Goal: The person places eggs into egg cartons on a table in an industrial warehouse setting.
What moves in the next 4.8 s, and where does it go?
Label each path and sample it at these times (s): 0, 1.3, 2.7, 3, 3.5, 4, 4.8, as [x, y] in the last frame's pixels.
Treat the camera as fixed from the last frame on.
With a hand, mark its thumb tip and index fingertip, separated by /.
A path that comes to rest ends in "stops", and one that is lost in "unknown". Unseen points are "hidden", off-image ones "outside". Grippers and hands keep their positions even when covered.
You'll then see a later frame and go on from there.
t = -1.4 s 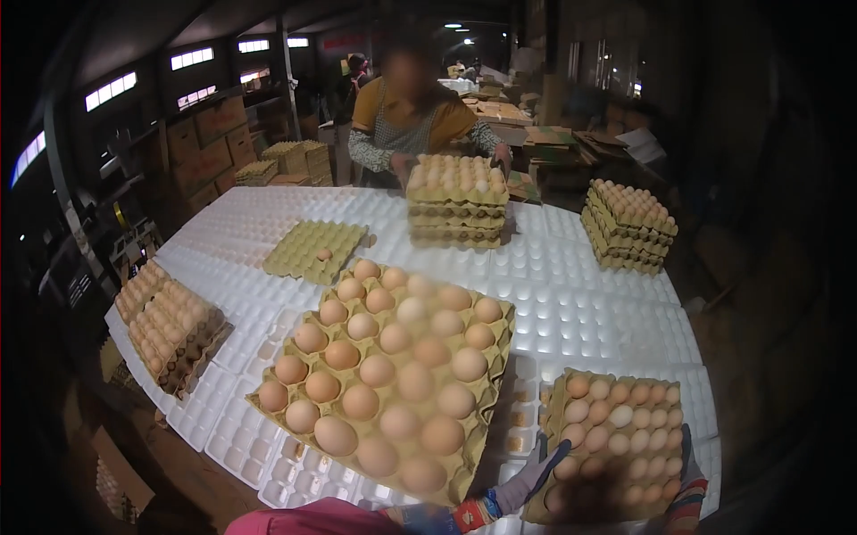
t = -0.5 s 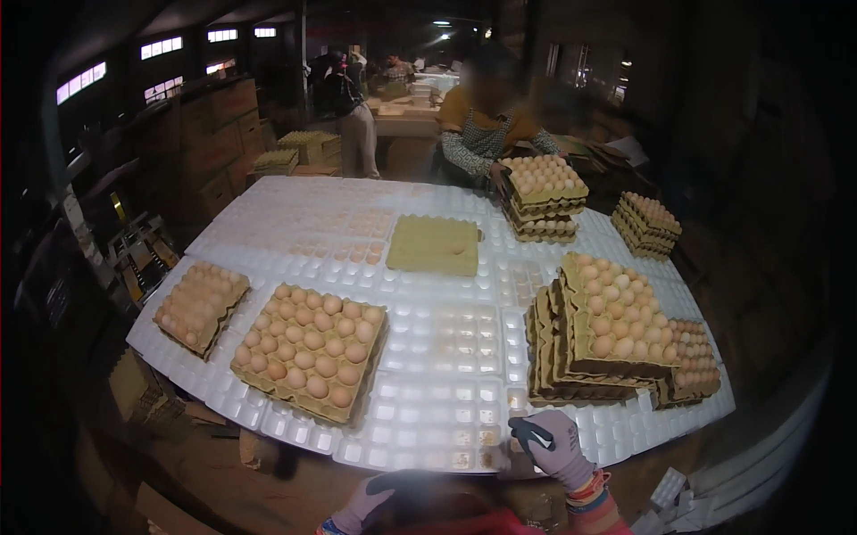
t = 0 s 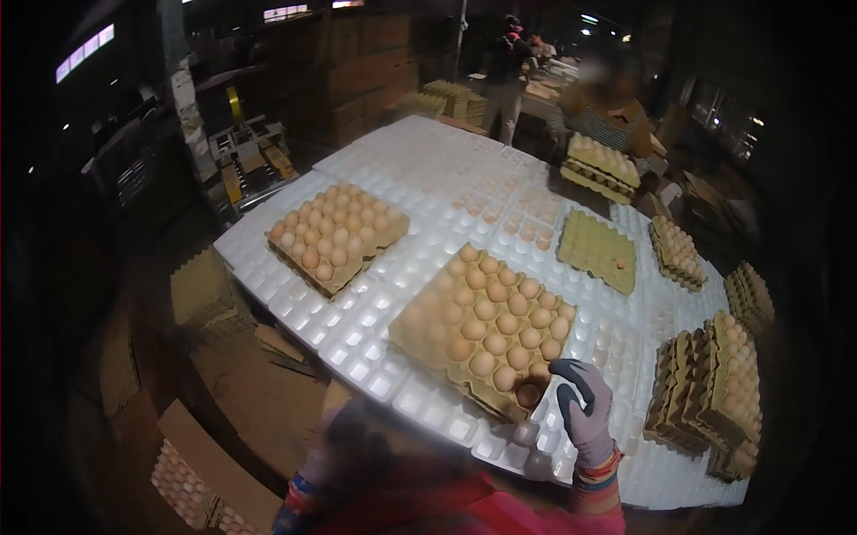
handful of eggs: hidden [281, 227] [248, 219] [257, 220] [280, 199] stops
handful of eggs: hidden [346, 271] [247, 235] [268, 223] hidden hidden hidden
left hand: [364, 435]/[360, 409] [280, 234]/[289, 219] [247, 228]/[251, 215] [260, 226]/[266, 213] [282, 198]/[287, 193] [281, 210]/[287, 197] [299, 240]/[312, 217]
right hand: [558, 393]/[557, 367] [344, 253]/[350, 257] [235, 245]/[249, 231] [278, 220]/[286, 210] [286, 228]/[291, 217] [267, 221]/[278, 209] [312, 222]/[319, 224]

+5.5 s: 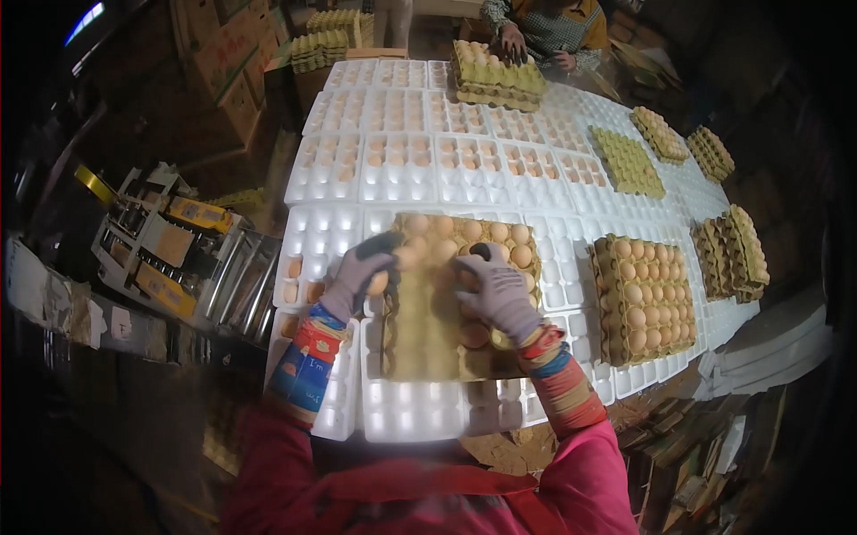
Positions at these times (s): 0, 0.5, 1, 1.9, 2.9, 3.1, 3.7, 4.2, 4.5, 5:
handful of eggs: [383, 274] [414, 241] [274, 352] [290, 372] hidden hidden hidden hidden hidden hidden
handful of eggs: [482, 265] [511, 258] [347, 342] [347, 351] hidden hidden hidden hidden hidden hidden
handful of eggs: hidden hidden hidden hidden hidden hidden [427, 295] [440, 294] [455, 273] [394, 340]
handful of eggs: hidden hidden hidden hidden hidden hidden hidden [462, 252] [533, 271] [489, 242]
left hand: [400, 262]/[406, 241] [410, 260]/[403, 231] [298, 362]/[281, 338] [272, 340]/[267, 322] [387, 336]/[374, 302] [434, 337]/[430, 295] [424, 309]/[429, 280] [434, 310]/[440, 276] [451, 295]/[447, 256] [401, 358]/[368, 332]
right hand: [458, 289]/[454, 255] [517, 255]/[499, 232] [355, 346]/[352, 327] [359, 348]/[339, 331] [642, 161]/[638, 158] [604, 161]/[593, 154] [454, 285]/[457, 269] [461, 266]/[459, 259] [529, 292]/[519, 255] [498, 260]/[498, 234]

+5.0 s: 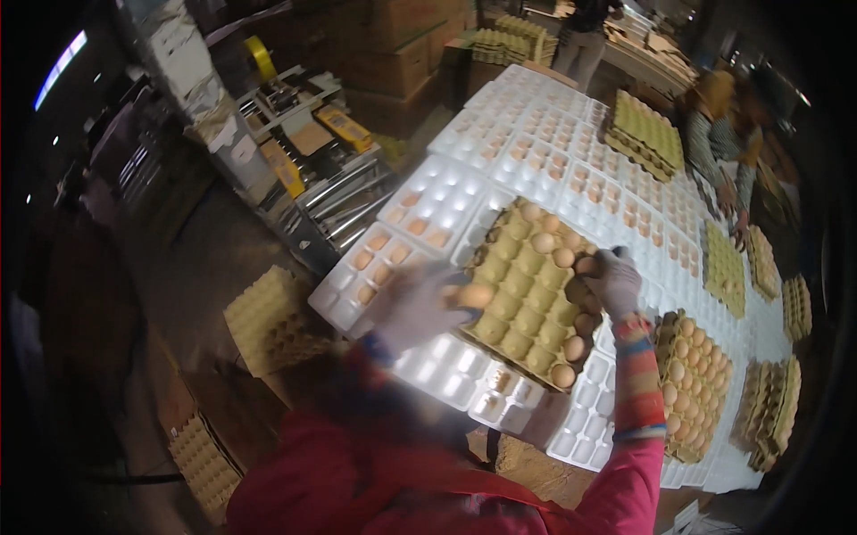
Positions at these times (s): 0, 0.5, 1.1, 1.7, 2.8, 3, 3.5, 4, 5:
handful of eggs: [471, 294] [350, 283] [358, 283] hidden hidden hidden hidden hidden hidden
handful of eggs: [587, 265] [403, 289] [395, 314] hidden hidden hidden hidden hidden hidden
handful of eggs: hidden hidden hidden [544, 230] [547, 226] [544, 226] [483, 217] [429, 211] [467, 191]
handful of eggs: hidden hidden hidden [572, 242] [593, 257] [610, 253] [583, 240] [487, 200] hidden
left hand: [467, 313]/[455, 276] [345, 292]/[346, 266] [359, 300]/[357, 270] [534, 265]/[551, 233] [542, 233]/[553, 211] [543, 232]/[545, 213] [547, 229]/[555, 217] [430, 222]/[423, 202] [462, 195]/[458, 165]
right hand: [586, 283]/[597, 262] [387, 335]/[398, 307] [407, 344]/[410, 324] [563, 260]/[574, 242] [584, 263]/[584, 249] [602, 259]/[606, 244] [584, 249]/[594, 236] [481, 224]/[478, 210] [597, 251]/[621, 251]

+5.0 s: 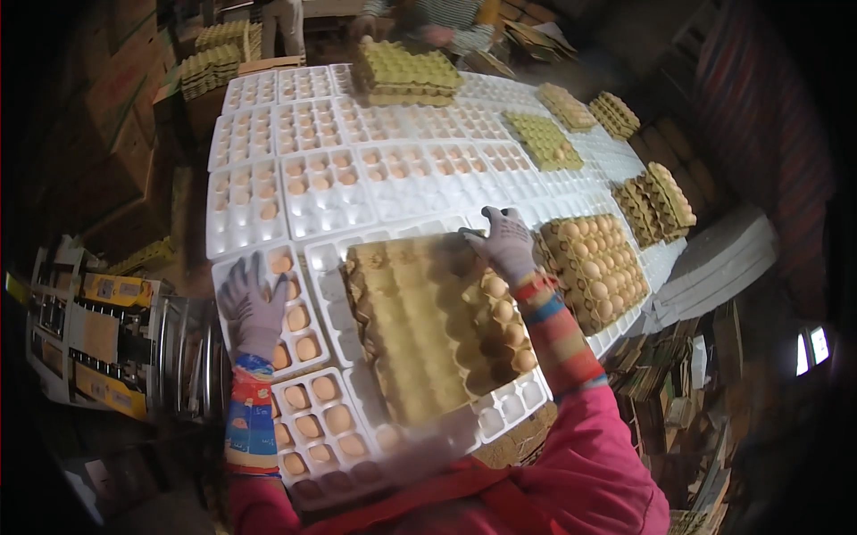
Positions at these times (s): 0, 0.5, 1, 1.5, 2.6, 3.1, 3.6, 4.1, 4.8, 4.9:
cardboard egg tray: [435, 321] [435, 321] [435, 321] [435, 321] [435, 321] [435, 321] [435, 321] [522, 280] [625, 256] [625, 256]
handful of eggs: hidden [475, 281] [463, 320] [493, 345] [239, 276] [218, 231] hidden hidden hidden hidden
handful of eggs: hidden [527, 272] [490, 283] [489, 298] hidden hidden hidden hidden hidden hidden
handful of eggs: hidden hidden hidden hidden hidden hidden hidden [404, 352] [410, 351] [370, 379]
left hand: [283, 282]/[255, 254] [478, 268]/[479, 254] [482, 321]/[471, 304] [509, 352]/[491, 308] [240, 272]/[220, 252] [204, 212]/[200, 202] [304, 237]/[290, 205] [404, 284]/[399, 264] [420, 366]/[397, 348] [376, 372]/[348, 353]
right hand: [463, 241]/[480, 221] [529, 248]/[513, 250] [498, 285]/[484, 269] [493, 301]/[487, 289] [266, 268]/[263, 249] [243, 214]/[239, 198] [519, 297]/[533, 274] [588, 276]/[584, 269] [511, 348]/[504, 320] [423, 351]/[415, 324]

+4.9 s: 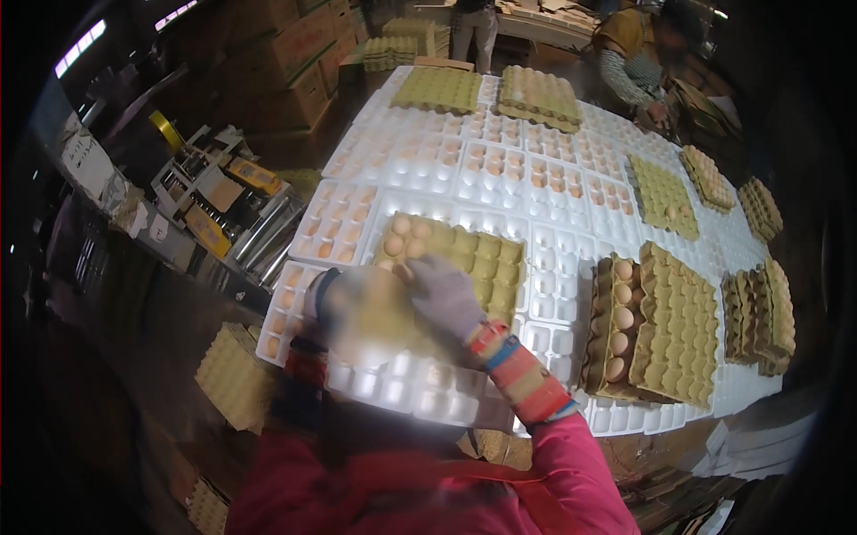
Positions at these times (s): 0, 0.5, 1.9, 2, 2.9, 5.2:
cardboard egg tray: [676, 325] [676, 325] [676, 325] [676, 325] [676, 325] [531, 246]
handful of eggs: [359, 292] [352, 264] [402, 168] [403, 186] [400, 183] hidden
handful of eggs: [404, 270] [420, 243] [437, 225] [445, 221] [437, 211] hidden
left hand: [366, 288]/[360, 269] [365, 289]/[365, 245] [403, 171]/[404, 157] [400, 191]/[406, 178] [395, 178]/[393, 160] [331, 263]/[337, 240]
right hand: [408, 293]/[414, 270] [415, 259]/[423, 243] [439, 223]/[437, 216] [444, 210]/[440, 207] [435, 203]/[428, 189] [542, 343]/[555, 302]

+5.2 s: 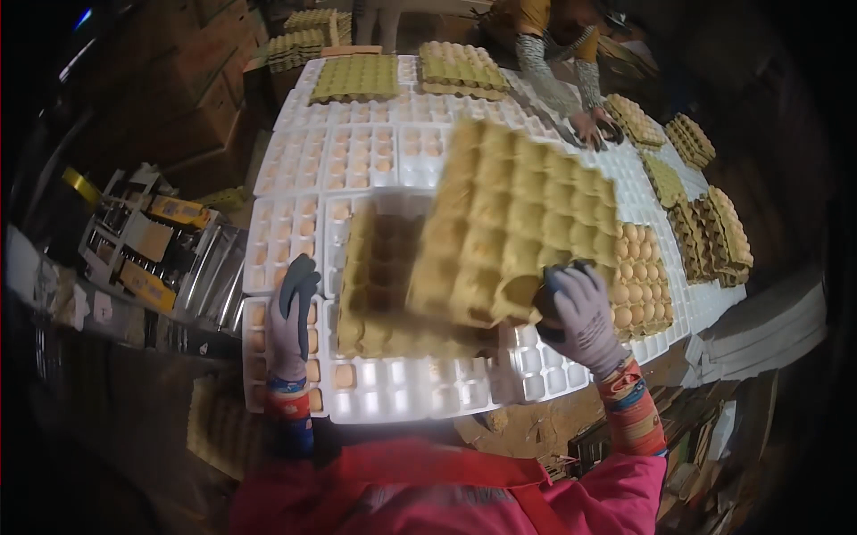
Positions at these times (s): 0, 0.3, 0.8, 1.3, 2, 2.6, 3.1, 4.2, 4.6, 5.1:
cardboard egg tray: [522, 227] [441, 281] [429, 271] [408, 268] [259, 331] [247, 333] stops
cardboard egg tray: [399, 284] [399, 284] [426, 286] [408, 279] [260, 340] [251, 340] stops
handful of eggs: hidden hidden hidden hidden hidden [590, 295] [580, 315] [356, 312] [332, 268] [327, 218]
handful of eggs: hidden hidden hidden hidden hidden [611, 310] [615, 291] [510, 349] [366, 317] [364, 273]
left hand: [301, 290]/[299, 263] [338, 292]/[330, 261] [351, 290]/[349, 285] [332, 306]/[335, 293] [198, 373]/[197, 364] [586, 343]/[596, 301] [588, 295]/[587, 278] [356, 315]/[353, 306] [341, 287]/[340, 272] [334, 219]/[325, 208]
right hand: [545, 316]/[553, 276] [479, 349]/[460, 332] [498, 310]/[512, 288] [496, 288]/[500, 263] [527, 364]/[533, 336] [620, 319]/[619, 295] [616, 298]/[610, 282] [519, 362]/[508, 331] [378, 324]/[374, 302] [357, 254]/[351, 228]

